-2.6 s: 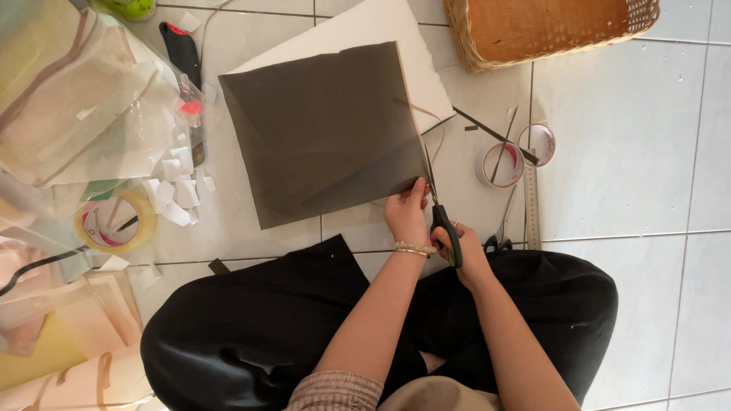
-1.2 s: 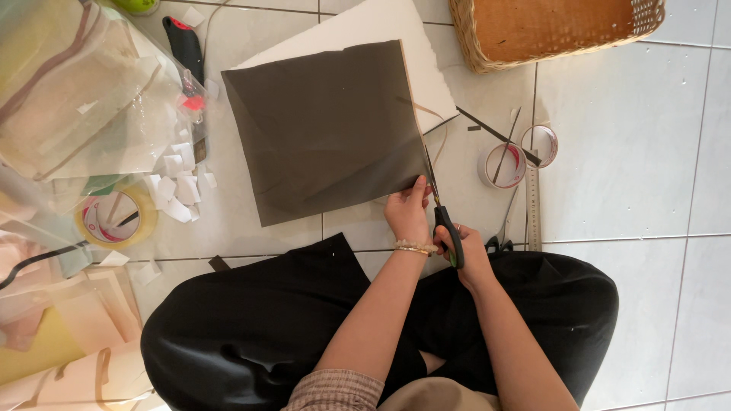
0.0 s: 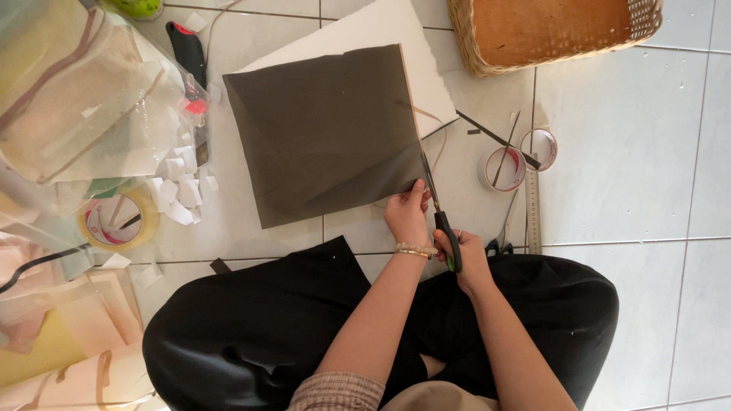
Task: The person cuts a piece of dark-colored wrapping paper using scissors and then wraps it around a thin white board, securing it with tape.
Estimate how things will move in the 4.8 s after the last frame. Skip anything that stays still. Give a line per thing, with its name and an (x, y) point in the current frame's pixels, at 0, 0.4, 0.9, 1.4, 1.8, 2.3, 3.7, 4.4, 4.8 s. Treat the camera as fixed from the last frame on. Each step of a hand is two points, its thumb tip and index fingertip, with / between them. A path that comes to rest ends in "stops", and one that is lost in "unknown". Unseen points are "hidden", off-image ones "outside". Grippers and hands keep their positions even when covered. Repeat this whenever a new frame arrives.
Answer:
dark wrapping paper sheet: (324, 134) (323, 133) (327, 135) (329, 135) (329, 135) (329, 136) (334, 142) (334, 147) (333, 148)
left hand: (423, 181)/(416, 186) (423, 182)/(416, 187) (427, 186)/(419, 190) (429, 186)/(421, 190) (429, 185)/(419, 191) (429, 187)/(420, 192) (431, 190)/(423, 199) (429, 195)/(422, 201) (426, 195)/(419, 200)
right hand: (430, 229)/(437, 247) (428, 229)/(436, 248) (430, 221)/(434, 241) (431, 221)/(433, 242) (430, 222)/(435, 243) (429, 223)/(435, 244) (428, 222)/(434, 242) (429, 213)/(429, 234) (427, 213)/(428, 233)

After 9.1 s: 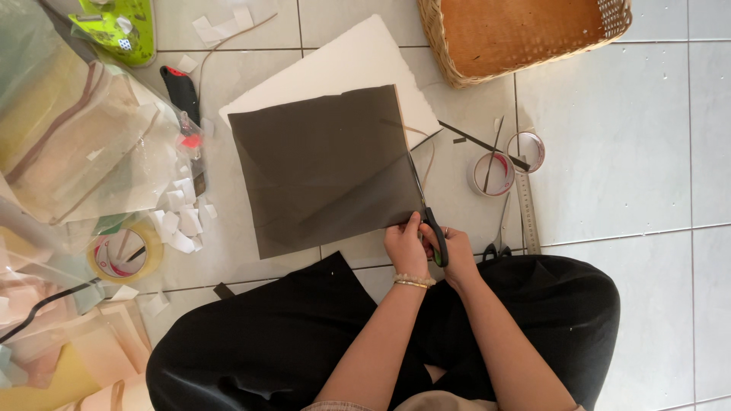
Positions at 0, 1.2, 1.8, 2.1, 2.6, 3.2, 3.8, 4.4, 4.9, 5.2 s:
dark wrapping paper sheet: (326, 170) (326, 173) (326, 179) (327, 180) (327, 185) (325, 189) (315, 191) (303, 184) (317, 202) (310, 207)
black and green scissors: (427, 210) (426, 208) (424, 206) (424, 207) (423, 209) (419, 208) (411, 195) (408, 205) (417, 214) (419, 215)
left hand: (417, 215)/(416, 218) (417, 219)/(414, 220) (417, 225)/(414, 224) (418, 225)/(414, 224) (418, 227)/(413, 225) (434, 254)/(425, 281) (370, 166)/(353, 134) (344, 127)/(326, 96) (356, 136)/(342, 144) (349, 137)/(333, 141)
right hand: (417, 223)/(425, 244) (417, 220)/(422, 241) (415, 220)/(420, 241) (416, 221)/(420, 241) (416, 221)/(421, 241) (412, 220)/(420, 241) (408, 207)/(414, 224) (411, 222)/(414, 234) (422, 240)/(415, 242) (411, 244)/(415, 240)

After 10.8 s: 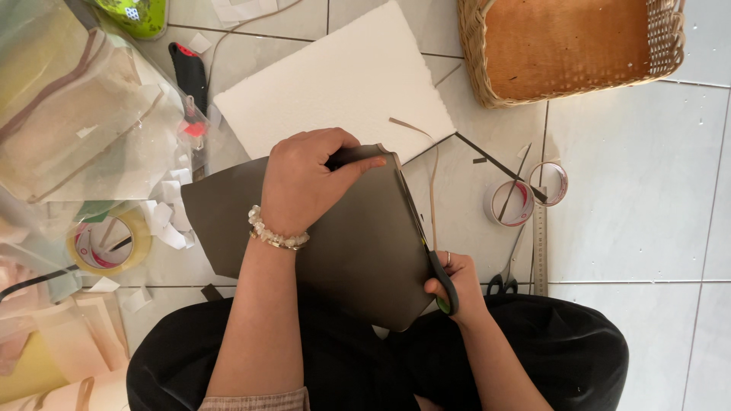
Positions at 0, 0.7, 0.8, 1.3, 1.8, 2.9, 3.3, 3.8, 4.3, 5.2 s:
dark wrapping paper sheet: (318, 235) (326, 236) (329, 236) (326, 236) (325, 236) (317, 232) (319, 232) (320, 232) (333, 238) (331, 241)
left hand: (378, 159)/(356, 158) (393, 166)/(373, 164) (397, 171)/(379, 164) (394, 165)/(373, 165) (391, 166)/(372, 166) (392, 176)/(377, 180) (388, 167)/(373, 174) (380, 162)/(369, 169) (406, 180)/(393, 184) (405, 179)/(390, 184)
right hand: (422, 287)/(422, 275) (429, 283)/(430, 278) (432, 280)/(431, 277) (424, 282)/(427, 276) (426, 282)/(426, 274) (425, 286)/(429, 277) (424, 291)/(428, 273) (424, 290)/(429, 275) (429, 283)/(433, 272) (443, 285)/(440, 278)

